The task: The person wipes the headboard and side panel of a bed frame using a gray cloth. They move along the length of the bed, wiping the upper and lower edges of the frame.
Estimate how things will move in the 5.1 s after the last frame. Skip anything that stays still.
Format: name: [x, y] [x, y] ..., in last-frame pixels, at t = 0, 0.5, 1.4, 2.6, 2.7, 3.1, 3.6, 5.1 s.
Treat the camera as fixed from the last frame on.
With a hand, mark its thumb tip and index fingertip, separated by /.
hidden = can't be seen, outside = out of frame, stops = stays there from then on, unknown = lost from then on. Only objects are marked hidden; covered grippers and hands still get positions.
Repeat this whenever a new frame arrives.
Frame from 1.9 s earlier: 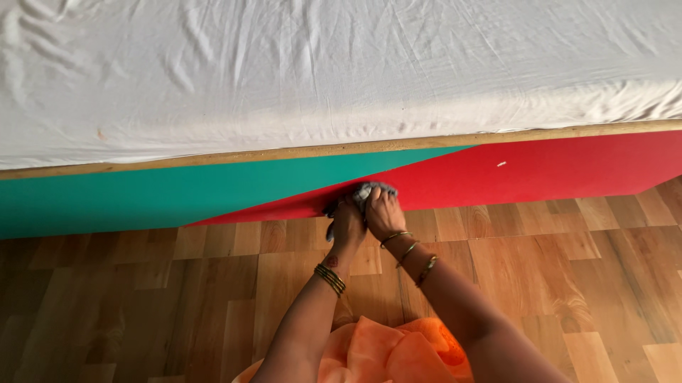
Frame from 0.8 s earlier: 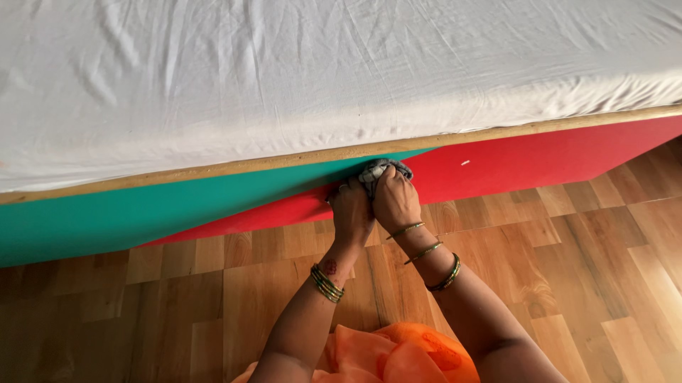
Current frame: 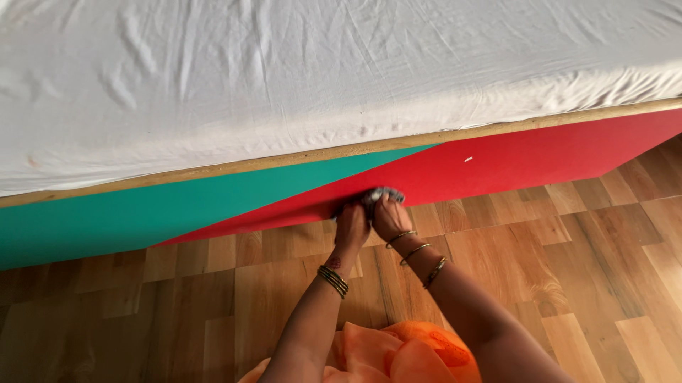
gray checked cloth: [373, 198] [312, 182] [276, 216] [387, 197] [384, 195] [355, 194] [293, 208] [432, 216]
left hand: [367, 218]/[361, 210] [303, 190]/[294, 186] [274, 223]/[262, 221] [372, 216]/[372, 212] [369, 214]/[368, 206] [343, 211]/[339, 200] [294, 215]/[286, 208] [421, 258]/[429, 229]
right hand: [378, 208]/[385, 202] [316, 192]/[324, 191] [283, 226]/[289, 222] [390, 209]/[395, 203] [385, 205]/[392, 200] [352, 204]/[368, 201] [302, 225]/[307, 198] [461, 219]/[480, 208]

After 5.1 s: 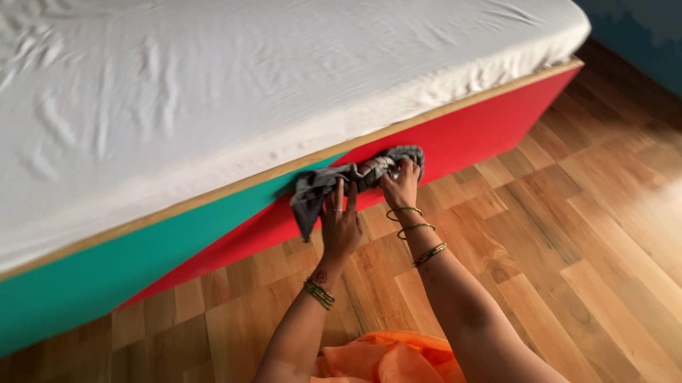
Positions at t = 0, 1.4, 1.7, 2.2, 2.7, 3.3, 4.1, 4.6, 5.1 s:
gray checked cloth: [357, 174] [635, 139] [669, 152] [547, 166] [516, 138] [386, 211] [378, 181] [362, 216] [355, 222]
left hand: [356, 211]/[352, 183] [627, 173]/[628, 150] [659, 184]/[661, 158] [540, 195]/[538, 172] [509, 168]/[514, 144] [369, 226]/[370, 213] [364, 210]/[362, 189] [352, 237]/[347, 221] [341, 250]/[341, 240]
right hand: [385, 172]/[398, 159] [634, 145]/[639, 136] [659, 159]/[669, 149] [552, 172]/[557, 166] [516, 150]/[526, 133] [386, 222]/[396, 200] [378, 184]/[391, 160] [367, 219]/[367, 208] [368, 221]/[371, 211]

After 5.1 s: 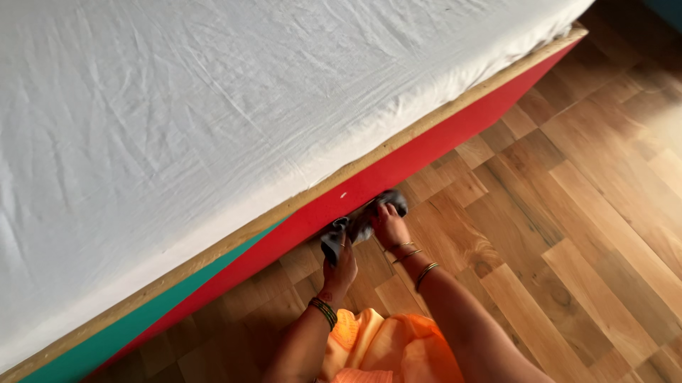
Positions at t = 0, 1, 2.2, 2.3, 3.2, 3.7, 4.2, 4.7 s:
gray checked cloth: [359, 221] [446, 178] [486, 156] [474, 163] [367, 229] [478, 206] [565, 174] [534, 174]
left hand: [347, 254]/[346, 243] [419, 231]/[448, 211] [461, 179]/[501, 163] [450, 185]/[492, 169] [336, 266]/[360, 242] [458, 265]/[474, 233] [537, 223]/[583, 166] [516, 206]/[574, 148]
right hand: [375, 220]/[378, 207] [431, 183]/[461, 151] [487, 153]/[485, 143] [483, 163]/[468, 154] [374, 232]/[372, 220] [467, 213]/[487, 191] [529, 189]/[559, 168] [495, 188]/[501, 164]

